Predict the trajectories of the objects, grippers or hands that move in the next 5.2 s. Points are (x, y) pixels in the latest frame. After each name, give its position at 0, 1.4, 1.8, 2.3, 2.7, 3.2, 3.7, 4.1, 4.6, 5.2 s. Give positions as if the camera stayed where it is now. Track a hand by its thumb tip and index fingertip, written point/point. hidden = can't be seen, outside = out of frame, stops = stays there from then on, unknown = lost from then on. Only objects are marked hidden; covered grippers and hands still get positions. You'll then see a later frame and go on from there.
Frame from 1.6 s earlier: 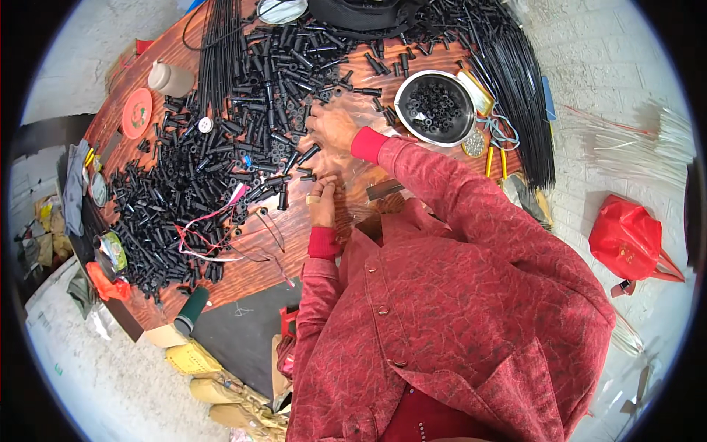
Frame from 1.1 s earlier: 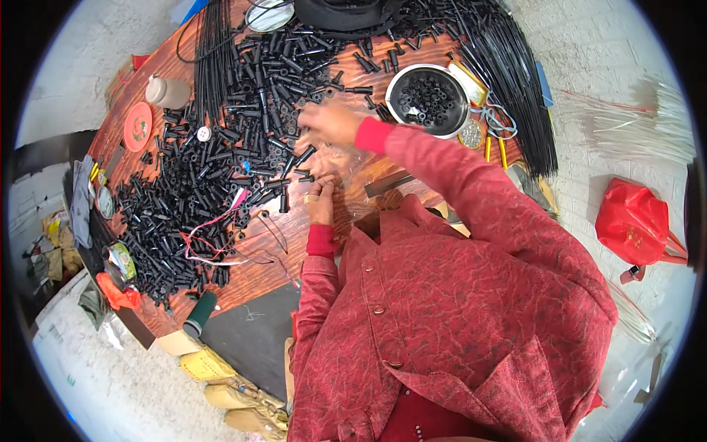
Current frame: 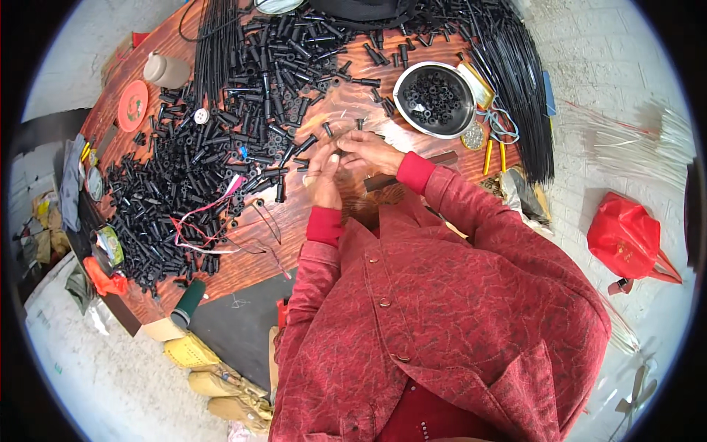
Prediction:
small black plastic ring: hidden hidden hidden hidden (296, 133) (305, 139) (313, 132) hidden hidden hidden
left hand: (333, 157)/(325, 142) (332, 162)/(335, 147) (329, 170)/(334, 157) (304, 164)/(302, 147) (299, 156)/(292, 139) (307, 147)/(298, 137) (296, 153)/(287, 141) (292, 152)/(286, 146) (298, 174)/(296, 166) (293, 171)/(293, 163)
right hand: (338, 141)/(336, 144) (316, 118)/(305, 99) (366, 100)/(366, 93) (304, 128)/(293, 119) (303, 130)/(295, 122) (310, 119)/(303, 105) (312, 139)/(305, 126) (411, 94)/(415, 81) (287, 142)/(281, 137) (287, 135)/(282, 128)

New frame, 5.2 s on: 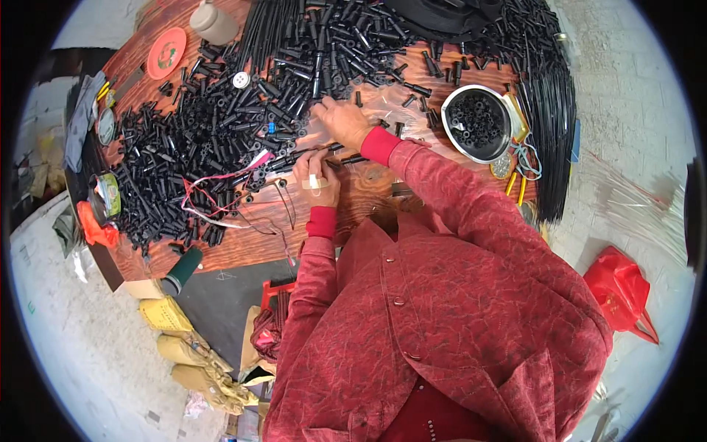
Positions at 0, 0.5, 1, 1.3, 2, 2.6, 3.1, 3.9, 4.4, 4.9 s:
small black plastic ring: hidden hidden hidden hidden hidden hidden hidden (345, 100) (344, 106) (353, 115)
left hand: (323, 160)/(324, 152) (321, 151)/(324, 140) (333, 137)/(337, 125) (332, 137)/(336, 123) (325, 111)/(323, 98) (332, 101)/(327, 93) (329, 104)/(324, 98) (345, 109)/(341, 97) (347, 111)/(341, 102) (355, 120)/(350, 111)
right hand: (323, 122)/(319, 114) (398, 114)/(398, 101) (351, 106)/(350, 93) (350, 102)/(348, 95) (343, 107)/(343, 98) (468, 117)/(472, 107) (355, 97)/(353, 90) (386, 87)/(385, 78) (429, 99)/(433, 87) (391, 98)/(385, 85)

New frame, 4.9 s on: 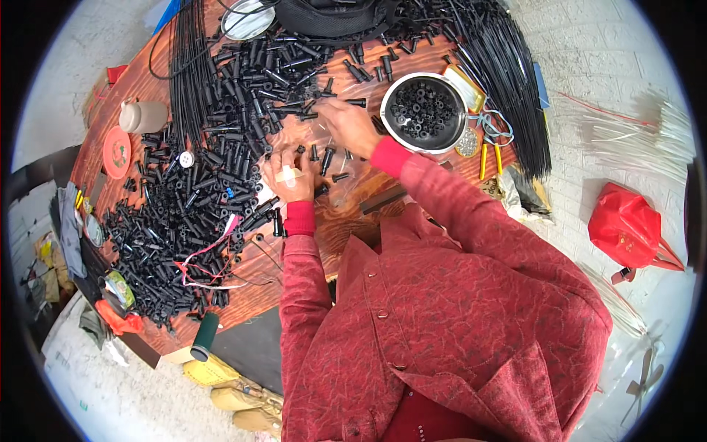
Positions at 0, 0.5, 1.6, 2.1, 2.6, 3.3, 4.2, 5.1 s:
left hand: (305, 153)/(296, 147) (309, 153)/(298, 148) (286, 150)/(275, 150) (293, 152)/(282, 149) (333, 160)/(318, 153) (315, 132)/(310, 112) (308, 148)/(307, 138) (300, 148)/(298, 133)
right hand: (329, 121)/(318, 110) (314, 134)/(315, 133) (312, 109)/(308, 97) (313, 123)/(316, 111) (345, 138)/(356, 136) (313, 105)/(305, 98) (316, 110)/(317, 100) (283, 115)/(288, 104)

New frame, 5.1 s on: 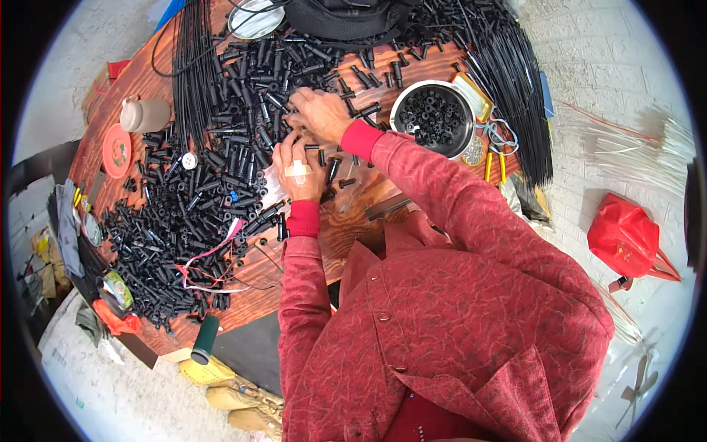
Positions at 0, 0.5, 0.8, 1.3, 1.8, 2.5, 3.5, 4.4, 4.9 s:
left hand: (308, 153)/(306, 138) (310, 156)/(309, 143) (310, 156)/(311, 143) (311, 167)/(313, 157) (311, 181)/(315, 173) (328, 187)/(334, 177) (328, 191)/(332, 179) (329, 191)/(334, 181) (279, 213)/(278, 205)
right hand: (291, 119)/(296, 107) (297, 121)/(295, 106) (301, 118)/(300, 105) (316, 129)/(311, 114) (350, 110)/(347, 107) (335, 94)/(333, 85) (334, 103)/(330, 91) (357, 121)/(352, 110) (330, 135)/(323, 124)

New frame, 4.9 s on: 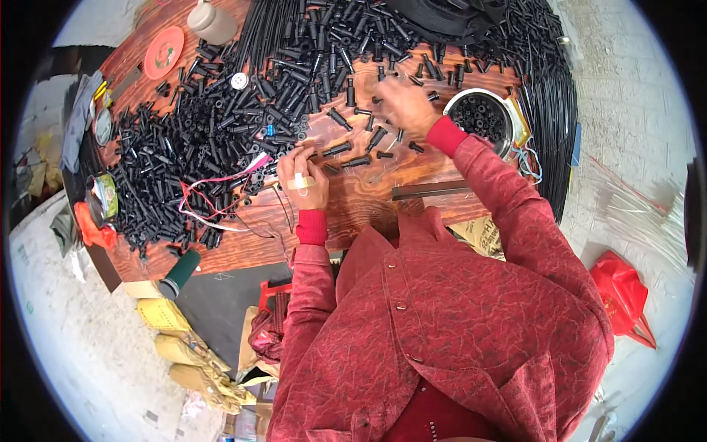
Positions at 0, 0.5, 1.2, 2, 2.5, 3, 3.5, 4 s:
left hand: (308, 161)/(312, 151) (315, 180)/(318, 171) (309, 181)/(313, 172) (284, 136)/(281, 125) (290, 155)/(289, 144) (307, 172)/(303, 164) (290, 167)/(286, 156) (294, 167)/(288, 156)
right hand: (382, 106)/(380, 93) (302, 141)/(307, 124) (477, 118)/(479, 105) (311, 128)/(303, 119) (328, 123)/(324, 114) (432, 116)/(435, 106) (322, 121)/(317, 112) (298, 148)/(298, 137)

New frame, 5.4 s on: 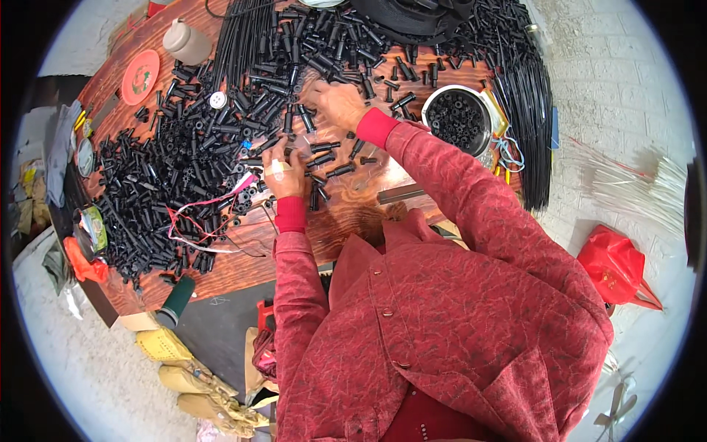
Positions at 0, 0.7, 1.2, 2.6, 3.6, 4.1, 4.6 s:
left hand: (291, 151)/(285, 138) (291, 155)/(281, 144) (292, 157)/(284, 145) (293, 156)/(287, 151) (249, 197)/(243, 194) (261, 217)/(255, 215) (243, 234)/(241, 228)
right hand: (320, 102)/(310, 94) (298, 145)/(292, 136) (446, 116)/(446, 103) (455, 113)/(460, 107) (265, 167)/(261, 165) (259, 193)/(255, 187) (358, 135)/(353, 125)

